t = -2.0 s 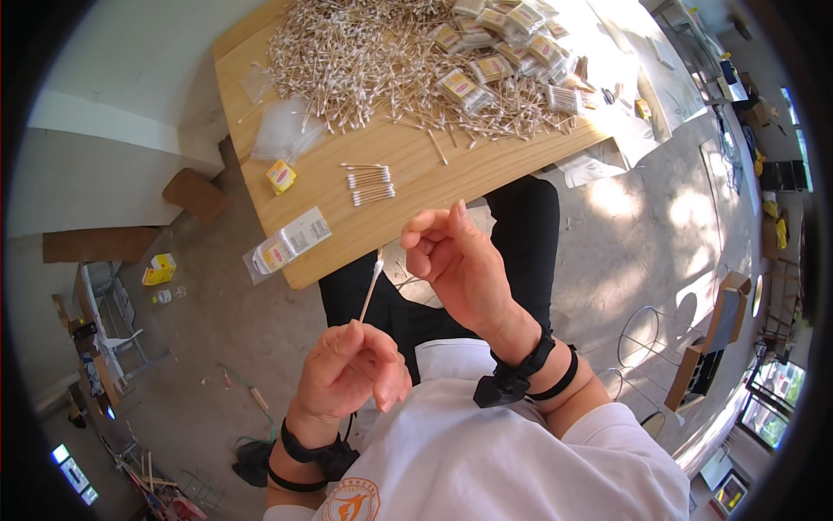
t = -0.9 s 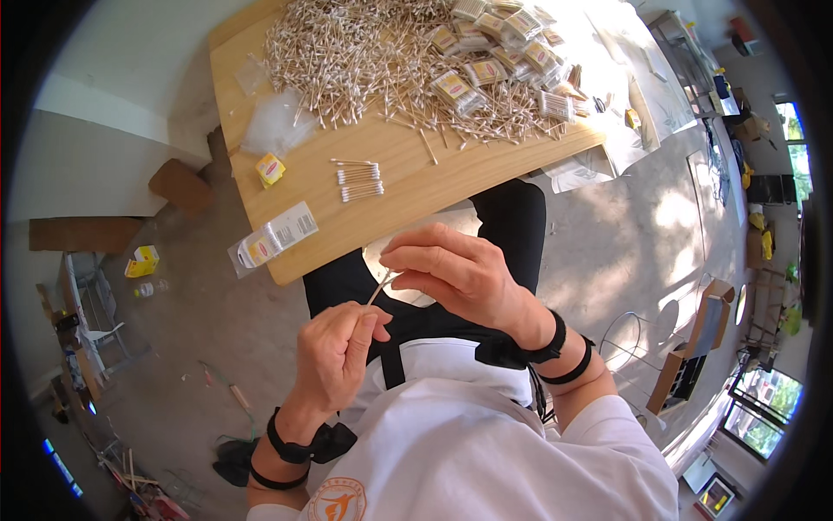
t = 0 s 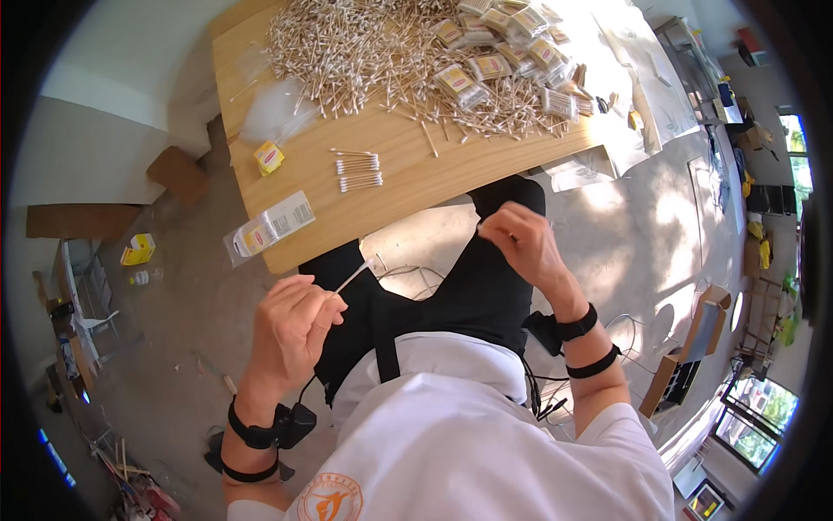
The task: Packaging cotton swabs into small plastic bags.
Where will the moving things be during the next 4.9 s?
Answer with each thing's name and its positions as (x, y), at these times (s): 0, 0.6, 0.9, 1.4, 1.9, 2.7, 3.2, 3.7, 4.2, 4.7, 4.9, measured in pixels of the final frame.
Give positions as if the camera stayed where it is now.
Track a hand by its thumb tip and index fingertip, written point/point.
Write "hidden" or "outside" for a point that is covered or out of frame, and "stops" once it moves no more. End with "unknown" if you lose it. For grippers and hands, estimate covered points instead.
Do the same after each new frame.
wooden cotton swab: hidden hidden hidden hidden hidden hidden hidden (277, 163) (312, 177) (297, 164) (303, 166)
left hand: (343, 301)/(341, 308) (394, 253)/(393, 273) (389, 255)/(387, 243) (324, 194)/(329, 179) (334, 178)/(311, 143) (342, 191)/(325, 166) (317, 186)/(304, 169) (288, 192)/(287, 176) (309, 203)/(311, 181) (300, 188)/(329, 182) (301, 189)/(332, 180)
right hand: (486, 232)/(492, 233) (417, 252)/(396, 229) (514, 124)/(531, 100) (405, 128)/(409, 128) (370, 148)/(372, 147) (377, 155)/(379, 154) (375, 161)/(374, 156) (355, 203)/(353, 181) (359, 224)/(368, 199) (406, 187)/(376, 176) (401, 191)/(376, 174)

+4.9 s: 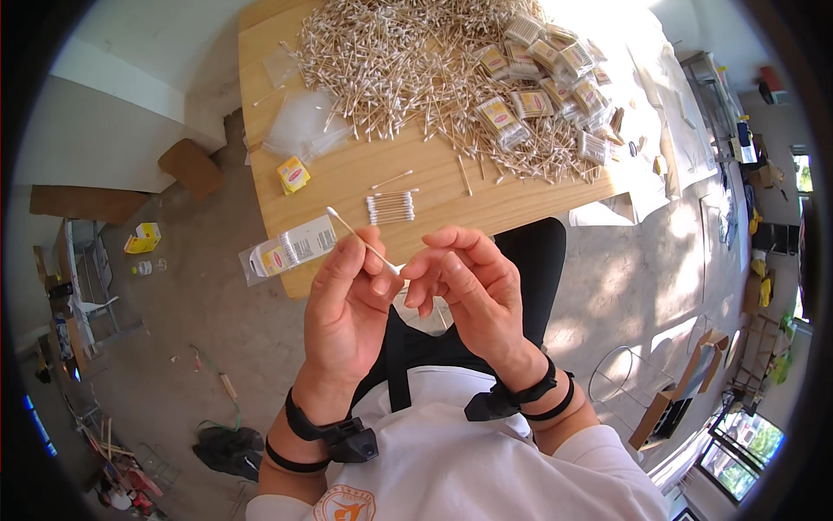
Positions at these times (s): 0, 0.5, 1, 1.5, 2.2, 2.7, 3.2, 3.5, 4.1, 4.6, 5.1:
wooden cotton swab: (364, 241) (393, 250) (405, 241) (385, 172) (387, 181) (387, 181) hidden hidden hidden hidden hidden
left hand: (344, 242)/(378, 234) (383, 257)/(397, 244) (401, 251)/(404, 244) (378, 173)/(374, 169) (374, 222)/(353, 185) (390, 232)/(360, 178) (392, 222)/(362, 176) (364, 194)/(347, 166) (369, 185)/(353, 159) (371, 185)/(358, 159) (355, 190)/(350, 165)
right hand: (453, 257)/(427, 233) (417, 278)/(410, 272) (420, 263)/(418, 245) (429, 263)/(430, 256) (399, 194)/(404, 189) (424, 176)/(414, 173) (428, 198)/(426, 174) (415, 187)/(412, 168) (413, 185)/(402, 171) stops

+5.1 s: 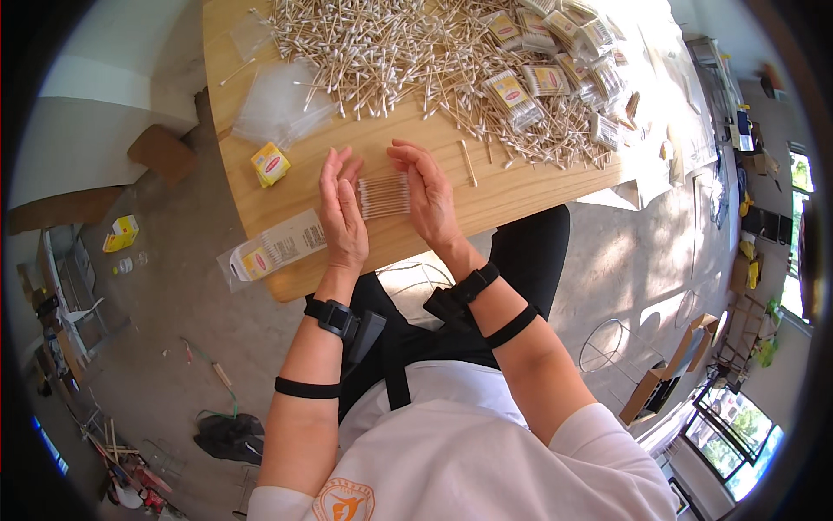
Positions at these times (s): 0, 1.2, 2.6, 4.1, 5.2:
left hand: (344, 179)/(335, 148) (373, 188)/(359, 150) unknown
right hand: (407, 165)/(393, 153) (421, 227)/(417, 216) (417, 214)/(411, 196) (425, 187)/(421, 167) (409, 178)/(404, 151)

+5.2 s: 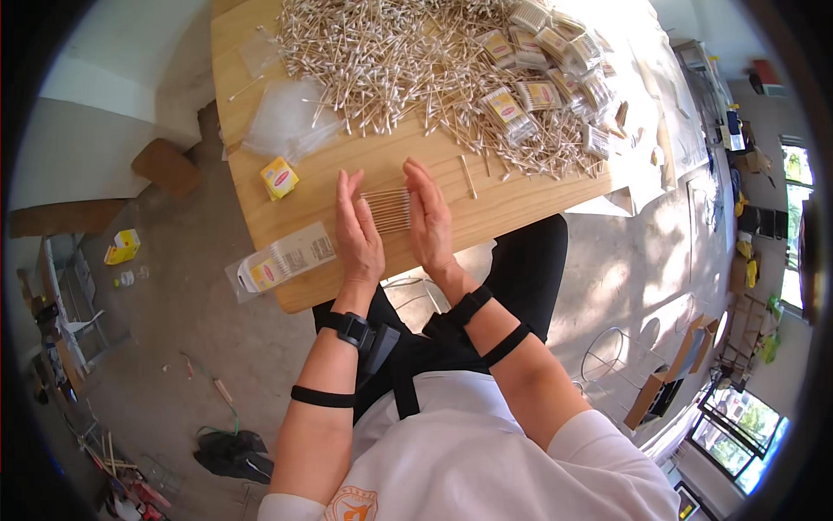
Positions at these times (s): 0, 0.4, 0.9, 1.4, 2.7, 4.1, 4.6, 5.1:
row of aligned cotton swabs: (388, 211) (393, 213) (382, 218) (322, 242) (311, 245) (294, 252) (307, 248) (298, 254)
left hand: (364, 202)/(345, 172) (375, 202)/(357, 173) (361, 205)/(341, 179) (300, 233)/(281, 211) (346, 299)/(309, 245) (315, 291)/(275, 243) (241, 260)/(261, 256) (250, 259)/(259, 264)
right hand: (414, 193)/(409, 168) (414, 191)/(409, 171) (401, 197)/(390, 182) (341, 219)/(326, 203) (336, 251)/(316, 221) (316, 264)/(297, 232) (325, 222)/(319, 193) (315, 229)/(304, 206)

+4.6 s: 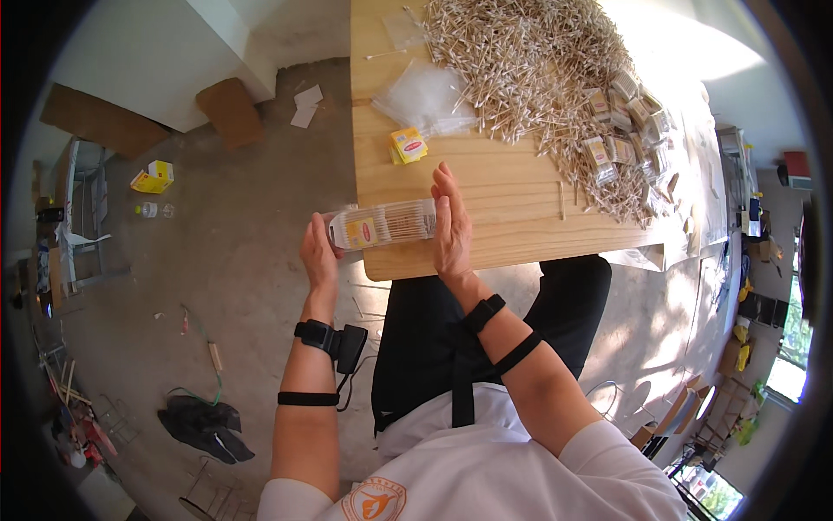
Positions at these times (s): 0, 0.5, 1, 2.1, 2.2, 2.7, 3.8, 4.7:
row of aligned cotton swabs: (409, 220) (395, 223) (374, 228) hidden hidden hidden hidden hidden
small bunch of cotton swabs: hidden hidden hidden (528, 156) (543, 162) (539, 191) stops
left hand: (317, 215)/(334, 220) (334, 216)/(338, 225) (332, 216)/(336, 223) (472, 196)/(471, 180) (483, 190)/(484, 164) (465, 196)/(471, 170) (479, 239)/(482, 230) (483, 242)/(482, 235)
right hand: (436, 200)/(437, 172) (420, 205)/(416, 179) (396, 203)/(386, 185) (507, 164)/(513, 170) (524, 181)/(528, 182) (512, 219)/(523, 214) (519, 208)/(527, 211) (540, 229)/(542, 229)

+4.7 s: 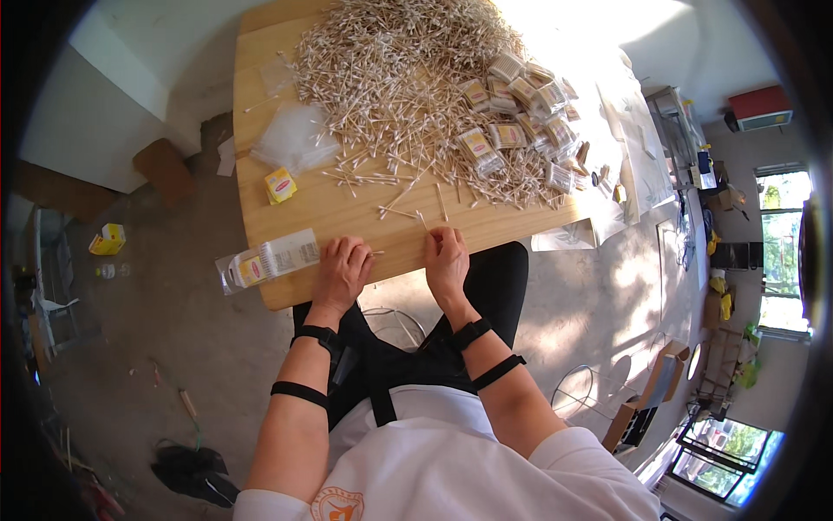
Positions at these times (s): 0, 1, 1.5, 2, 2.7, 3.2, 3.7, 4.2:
small bunch of cotton swabs: (397, 208) (397, 208) (397, 208) (374, 207) (333, 214) (338, 217) (373, 247) (372, 247)
left hand: (371, 259)/(368, 253) (371, 257)/(365, 252) (371, 257)/(367, 252) (371, 257)/(367, 250) (371, 258)/(367, 250) (374, 263)/(368, 249) (372, 262)/(369, 237) (372, 261)/(368, 235)
right hand: (433, 235)/(436, 234) (412, 243)/(421, 237) (404, 222)/(410, 220) (387, 215)/(392, 214) (359, 216)/(360, 211) (353, 223)/(354, 219) (392, 207)/(397, 205) (384, 223)/(389, 218)

